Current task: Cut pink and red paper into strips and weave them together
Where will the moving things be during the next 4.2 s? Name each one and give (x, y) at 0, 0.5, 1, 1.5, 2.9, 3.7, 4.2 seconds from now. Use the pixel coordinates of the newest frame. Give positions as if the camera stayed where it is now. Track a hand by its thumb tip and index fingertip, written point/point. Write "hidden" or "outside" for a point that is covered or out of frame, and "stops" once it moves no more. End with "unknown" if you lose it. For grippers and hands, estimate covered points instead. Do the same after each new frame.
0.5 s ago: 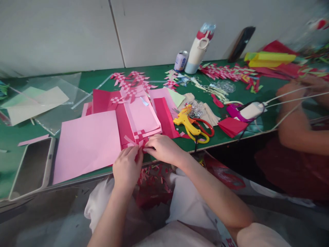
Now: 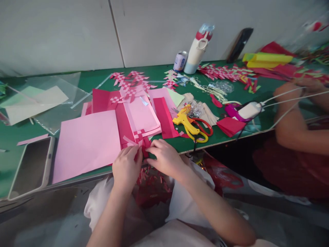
folded pink paper strip: hidden hidden (147, 154) (149, 149) (153, 155) (151, 149) (151, 146)
left hand: (140, 149)/(139, 149) (141, 153)/(141, 152) (140, 152)/(140, 151) (145, 155)/(143, 150) (140, 162)/(145, 160) (144, 170)/(149, 156) (147, 169)/(151, 157)
right hand: (147, 160)/(147, 153) (149, 160)/(152, 163) (143, 154)/(148, 155) (148, 137)/(151, 142) (156, 159)/(156, 155) (160, 148)/(160, 154) (161, 144)/(159, 150)

